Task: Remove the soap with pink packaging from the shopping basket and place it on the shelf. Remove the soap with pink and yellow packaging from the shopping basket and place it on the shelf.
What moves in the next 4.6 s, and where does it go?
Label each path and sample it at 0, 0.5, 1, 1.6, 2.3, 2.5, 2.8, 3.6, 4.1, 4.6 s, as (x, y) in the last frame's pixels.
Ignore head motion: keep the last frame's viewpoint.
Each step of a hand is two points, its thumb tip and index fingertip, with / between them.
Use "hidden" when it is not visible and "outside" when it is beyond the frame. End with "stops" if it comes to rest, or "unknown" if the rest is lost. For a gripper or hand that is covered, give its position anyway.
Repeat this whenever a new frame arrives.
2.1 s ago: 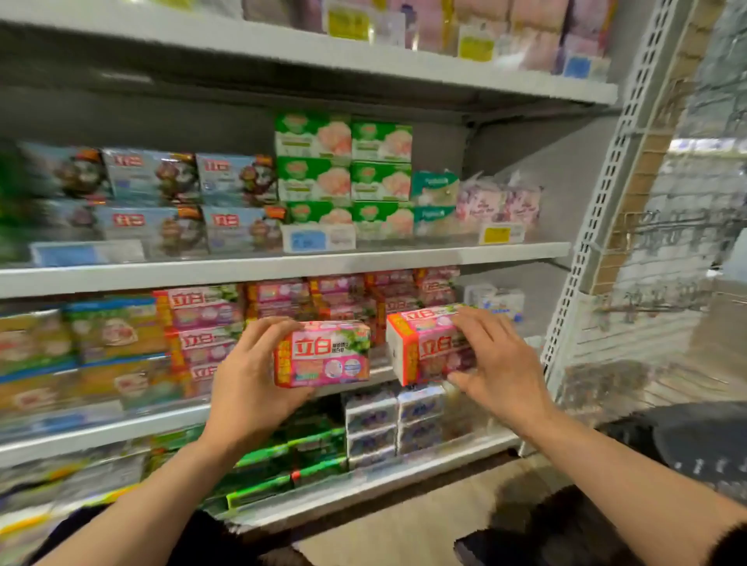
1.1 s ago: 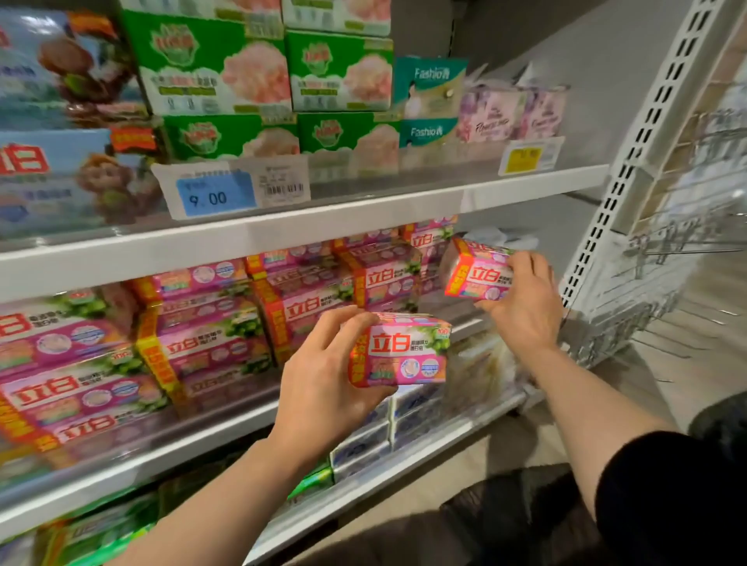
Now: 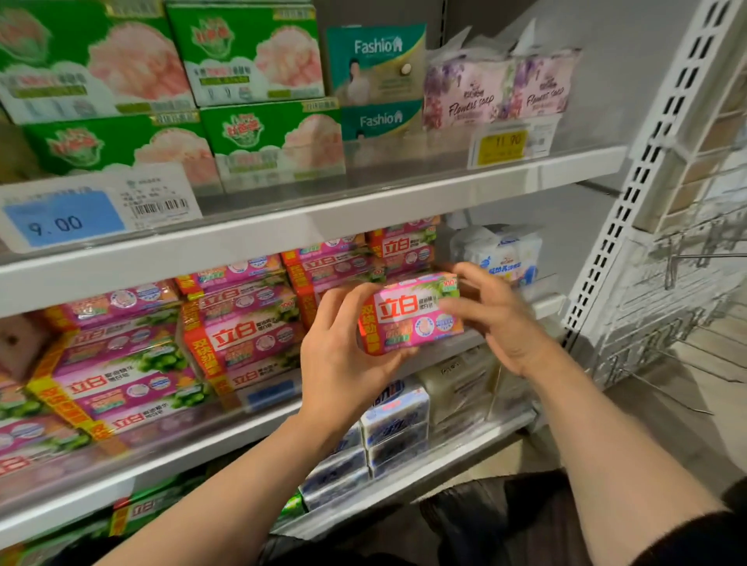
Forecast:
pink Liby soap pack: (411, 313) (464, 255) (426, 268) stops
left hand: (416, 345)/(374, 287) (377, 369)/(353, 328) (369, 381)/(350, 316) (384, 350)/(337, 277) (384, 386)/(364, 305) (453, 395)/(445, 304) outside outside outside outside
right hand: (429, 310)/(431, 285) (472, 271)/(497, 235) (452, 290)/(446, 247) (448, 275)/(440, 255) (451, 293)/(468, 265) (515, 312)/(513, 276) outside unknown

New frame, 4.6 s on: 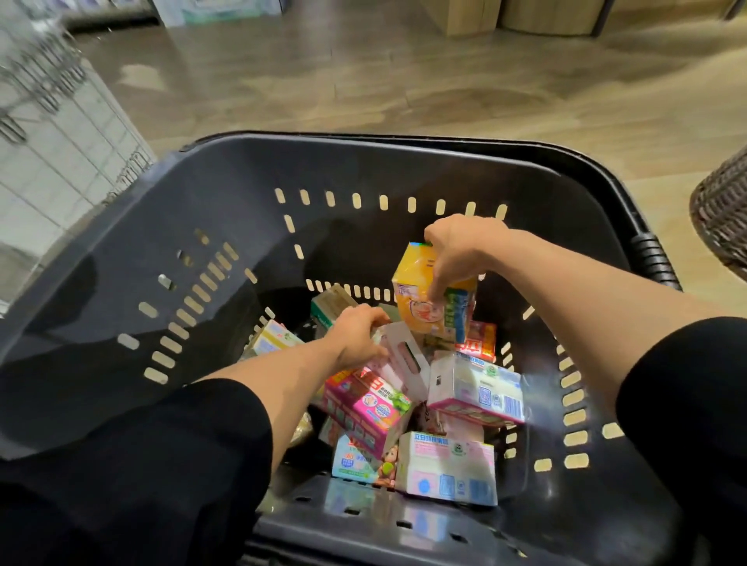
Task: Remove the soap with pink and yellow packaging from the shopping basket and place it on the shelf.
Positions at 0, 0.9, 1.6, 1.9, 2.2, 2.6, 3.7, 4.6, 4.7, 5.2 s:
yellow soap pack with blue stripe: (434, 293) (449, 265) (223, 130) hidden hidden hidden hidden hidden hidden hidden
pink floral soap bag with handle: (397, 361) (396, 358) outside hidden hidden hidden hidden hidden hidden hidden
left hand: (391, 352)/(390, 324) (395, 324)/(379, 318) outside unknown
right hand: (421, 301)/(429, 258) (437, 269)/(444, 226) (304, 123)/(302, 138) outside unknown

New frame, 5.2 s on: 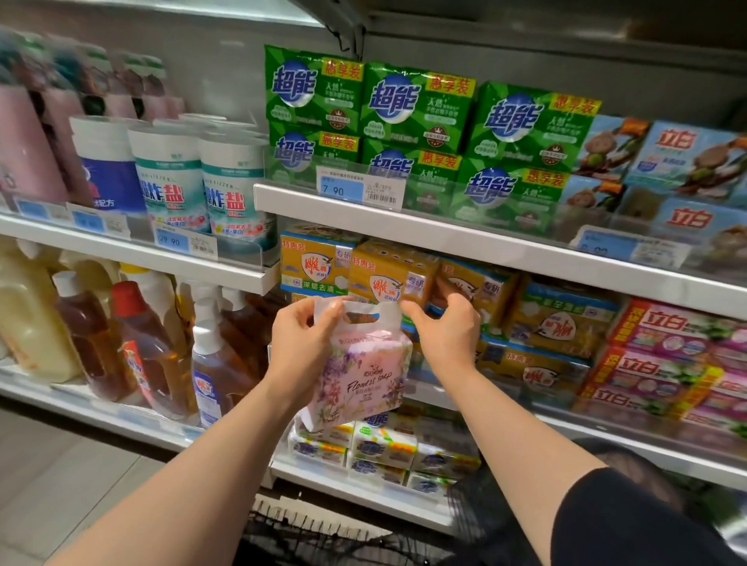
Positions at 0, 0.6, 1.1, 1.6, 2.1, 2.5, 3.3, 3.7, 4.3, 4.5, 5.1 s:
pink floral soap bag with handle: (360, 369) (405, 367) (413, 371) (428, 374) (448, 372) (674, 435) outside outside outside outside outside
left hand: (340, 301)/(350, 308) (391, 300)/(385, 306) (401, 304)/(408, 311) (415, 309)/(416, 327) (431, 299)/(431, 320) (660, 329)/(660, 371) outside outside outside outside outside
right hand: (405, 297)/(427, 310) (488, 329)/(499, 305) (481, 315)/(470, 298) (487, 320)/(483, 319) (486, 369)/(487, 336) (713, 461)/(702, 389) outside outside outside outside outside

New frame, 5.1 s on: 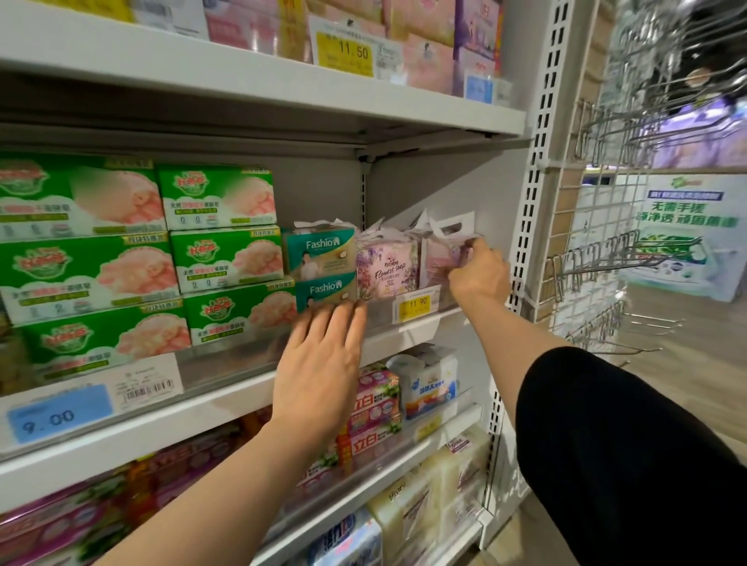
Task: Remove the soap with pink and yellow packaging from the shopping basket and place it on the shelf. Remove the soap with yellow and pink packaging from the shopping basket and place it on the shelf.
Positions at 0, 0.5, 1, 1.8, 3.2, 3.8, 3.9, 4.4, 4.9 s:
left hand: (339, 366)/(353, 308) (440, 403)/(440, 339) outside outside outside/(711, 391) outside outside outside outside
right hand: (458, 267)/(469, 249) (573, 360)/(585, 330) outside outside outside outside/(303, 510) outside/(242, 538) outside outside/(176, 561)

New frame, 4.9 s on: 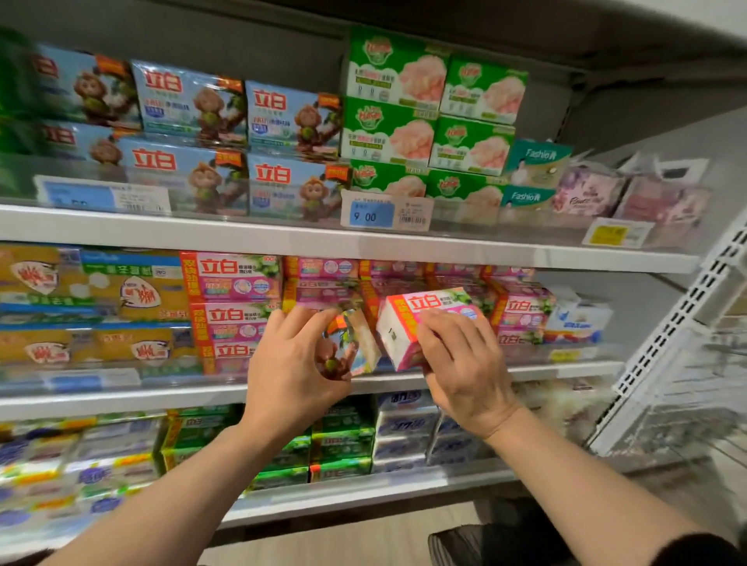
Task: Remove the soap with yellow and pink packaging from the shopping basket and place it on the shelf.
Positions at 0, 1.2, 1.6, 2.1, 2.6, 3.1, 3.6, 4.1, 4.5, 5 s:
pink Liby soap pack: (427, 324) (411, 297) (409, 323) (448, 314) (475, 288) (471, 278) (470, 277) hidden hidden hidden
blue and yellow monkey soap pack: (348, 343) (332, 353) (356, 350) (374, 347) (380, 349) (379, 347) (343, 359) (308, 207) (315, 82) (311, 113)
left hand: (347, 385)/(336, 316) (335, 388)/(318, 325) (365, 376)/(336, 324) (382, 373)/(354, 322) (387, 374)/(358, 322) (379, 378)/(359, 321) (348, 389)/(341, 324) (331, 248)/(310, 157) (322, 136)/(328, 41) (307, 140)/(271, 77)
right hand: (434, 338)/(422, 319) (408, 301)/(473, 294) (404, 331)/(427, 315) (451, 335)/(461, 308) (480, 302)/(510, 282) (478, 302)/(495, 299) (483, 307)/(502, 307) (399, 229)/(424, 195) (389, 220)/(414, 216) (394, 220)/(415, 214)

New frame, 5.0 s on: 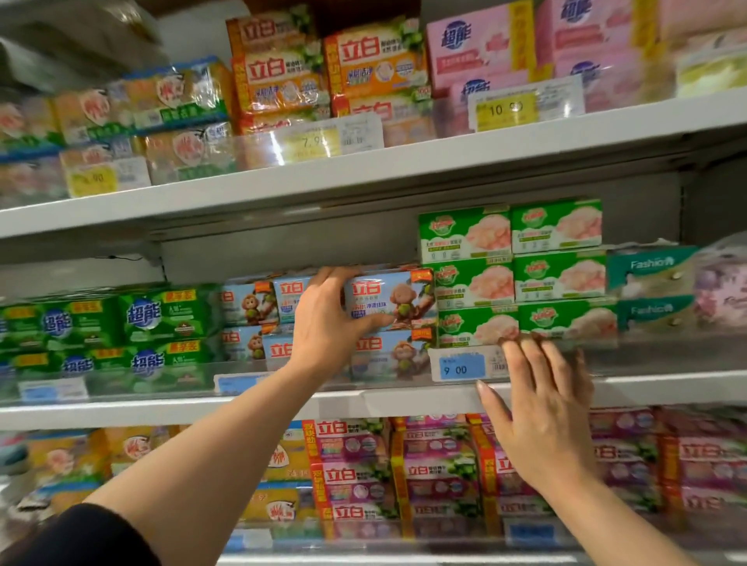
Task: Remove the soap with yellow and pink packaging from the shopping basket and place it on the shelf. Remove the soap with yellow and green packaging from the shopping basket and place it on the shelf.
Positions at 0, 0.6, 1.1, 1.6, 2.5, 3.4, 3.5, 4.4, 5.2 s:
green Fashio soap box: hidden hidden hidden hidden hidden hidden hidden outside (679, 301)
yellow soap bar with white label: hidden hidden hidden hidden hidden hidden hidden (619, 374) (586, 347)
left hand: (392, 313)/(359, 272) (372, 334)/(340, 279) outside unknown
right hand: (484, 372)/(510, 355) (483, 375)/(509, 363) outside unknown

